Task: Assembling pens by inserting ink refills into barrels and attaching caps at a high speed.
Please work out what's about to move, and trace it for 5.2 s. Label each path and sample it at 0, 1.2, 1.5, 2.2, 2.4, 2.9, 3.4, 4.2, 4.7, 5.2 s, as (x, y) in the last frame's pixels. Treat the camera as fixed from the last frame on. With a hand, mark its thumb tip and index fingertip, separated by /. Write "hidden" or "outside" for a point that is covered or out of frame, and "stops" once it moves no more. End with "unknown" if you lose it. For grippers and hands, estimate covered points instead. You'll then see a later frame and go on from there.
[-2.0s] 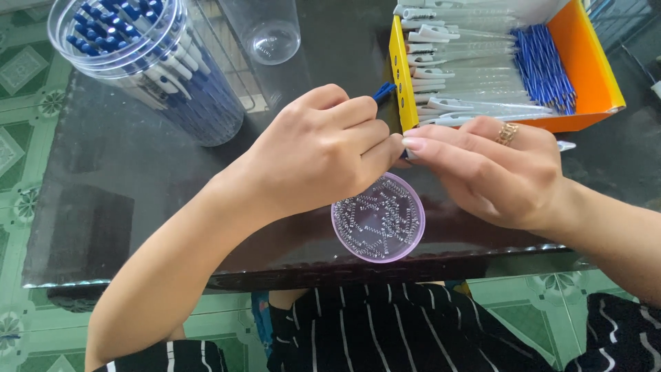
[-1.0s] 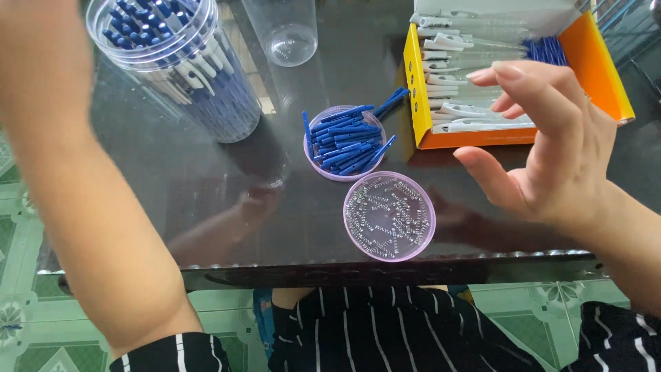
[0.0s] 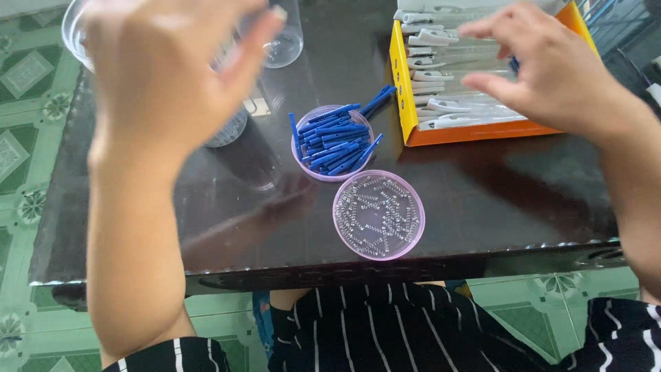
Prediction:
clear pen barrel with white clip: hidden (554, 33) (519, 43) (465, 134) (461, 149) (459, 152) (457, 154) (446, 135) (450, 132) (561, 26)
small metal spring: hidden hidden hidden hidden hidden hidden (395, 174) (398, 120) hidden hidden
left hand: (285, 20)/(270, 30) (377, 207)/(391, 198) (376, 204)/(389, 199) (382, 212)/(386, 194) (394, 188)/(387, 184) (380, 211)/(382, 194) (390, 179)/(392, 172) (388, 119)/(379, 112) (397, 126)/(396, 110) (407, 137)/(412, 133)
right hand: (468, 80)/(464, 43) (520, 55)/(550, 50) (491, 58)/(511, 52) (456, 157)/(438, 150) (457, 175)/(434, 163) (456, 178)/(434, 168) (455, 177)/(432, 167) (430, 154)/(426, 129) (432, 143)/(434, 119) (535, 58)/(557, 65)

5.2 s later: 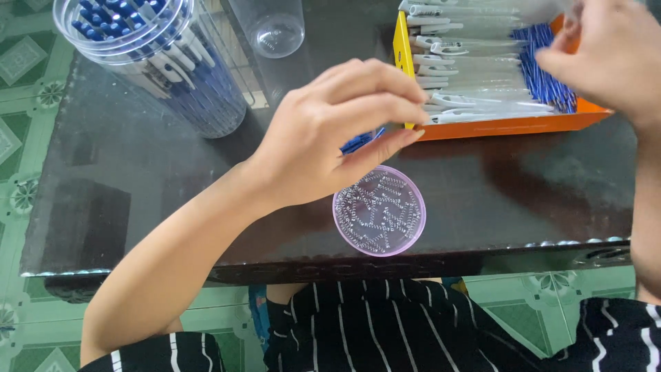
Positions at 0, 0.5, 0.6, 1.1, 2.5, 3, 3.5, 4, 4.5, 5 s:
clear pen barrel with white clip: (570, 21) (588, 8) (592, 5) (489, 159) (494, 89) (492, 89) (493, 84) (506, 92) (509, 96) (488, 119)
thin blue ink refill: hidden (556, 13) (558, 3) (426, 151) (427, 70) (416, 82) (415, 81) (410, 96) (408, 103) hidden
blue plastic pen plunger: hidden hidden hidden hidden (299, 116) (303, 106) (338, 95) (355, 108) (360, 107) (386, 129)
left hand: (415, 130)/(421, 126) (407, 133)/(407, 133) (407, 127)/(410, 120) (433, 160)/(441, 151) (343, 96)/(323, 80) (293, 109)/(288, 115) (332, 104)/(330, 97) (362, 113)/(351, 109) (364, 115)/(362, 106) (416, 164)/(405, 106)
right hand: (542, 53)/(565, 62) (557, 28)/(576, 28) (560, 9)/(582, 14) (436, 178)/(478, 142) (477, 83)/(448, 72) (476, 89)/(433, 84) (474, 83)/(431, 82) (473, 92)/(426, 97) (474, 100)/(420, 104) (432, 125)/(429, 123)

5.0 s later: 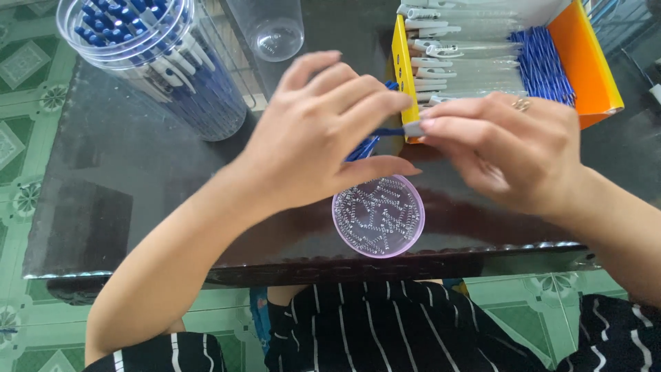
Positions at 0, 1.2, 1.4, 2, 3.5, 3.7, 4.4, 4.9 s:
clear pen barrel with white clip: (485, 122) (478, 151) (477, 152) (475, 152) hidden hidden hidden hidden
blue plastic pen plunger: (384, 132) (398, 155) (398, 156) (396, 157) hidden hidden hidden hidden
left hand: (414, 166)/(403, 109) (410, 136)/(381, 146) (412, 143)/(386, 145) (403, 134)/(385, 146) unknown
right hand: (430, 128)/(427, 126) (445, 163)/(442, 159) (445, 164)/(442, 160) (442, 160)/(442, 155) (510, 37)/(525, 6) (539, 39)/(547, 29) (476, 62)/(472, 42) (485, 91)/(466, 82)

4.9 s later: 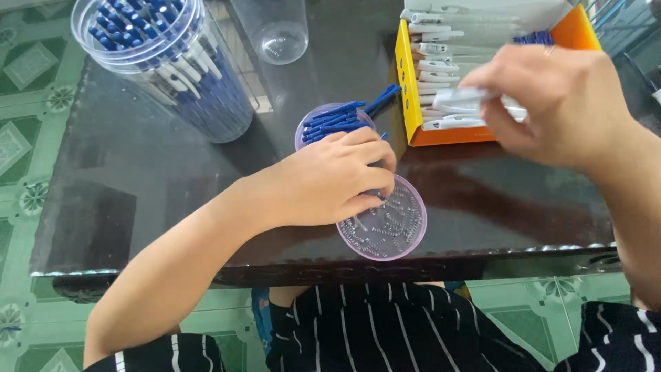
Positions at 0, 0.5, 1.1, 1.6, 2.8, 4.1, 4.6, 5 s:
clear pen barrel with white clip: (485, 94) (458, 136) (450, 165) (451, 155) (592, 4) (489, 158) (462, 138) (462, 147)
small metal spring: hidden hidden hidden (398, 153) hidden hidden (403, 136) (412, 147)
left hand: (377, 206)/(381, 198) (363, 212)/(363, 203) (375, 209)/(372, 192) (396, 156)/(392, 148) (406, 161)/(392, 162) (414, 190)/(413, 163) (399, 143)/(392, 139) (409, 151)/(406, 147)
right hand: (487, 93)/(469, 84) (434, 156)/(429, 136) (427, 186)/(413, 166) (422, 172)/(404, 152) (545, 40)/(572, 49) (438, 186)/(468, 185) (458, 138)/(425, 136) (457, 147)/(418, 146)

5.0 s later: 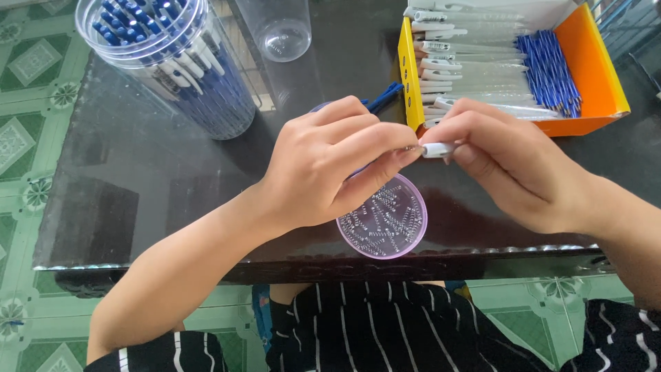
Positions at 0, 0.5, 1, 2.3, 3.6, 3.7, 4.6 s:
clear pen barrel with white clip: (465, 149) (491, 112) (558, 48) (506, 114) (534, 105) (535, 104) (565, 91)
thin blue ink refill: hidden hidden hidden (423, 114) (427, 88) (425, 91) (426, 105)
blue plastic pen plunger: hidden hidden hidden (376, 147) (380, 150) (383, 142) (377, 119)
left hand: (412, 152)/(409, 148) (425, 167)/(429, 107) (389, 130)/(370, 130) (389, 124)/(367, 108) (386, 151)/(375, 154) (387, 144)/(377, 148) (381, 126)/(381, 119)
right hand: (460, 149)/(421, 147) (480, 123)/(450, 134) (554, 81)/(571, 61) (471, 119)/(451, 106) (469, 101)/(451, 91) (467, 102)/(450, 94) (505, 98)/(461, 100)

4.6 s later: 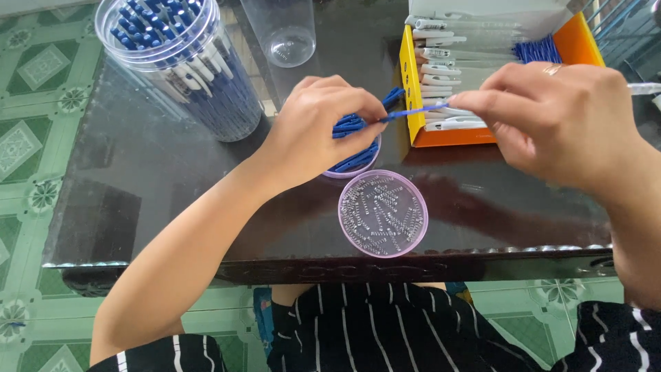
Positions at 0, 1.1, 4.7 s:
clear pen barrel with white clip: (558, 95) (474, 163) hidden
blue plastic pen plunger: (378, 121) (395, 166) hidden
left hand: (382, 128)/(382, 121) (403, 163)/(397, 156) (215, 11)/(192, 17)
right hand: (501, 101)/(459, 104) (428, 172)/(401, 144) (432, 155)/(436, 75)

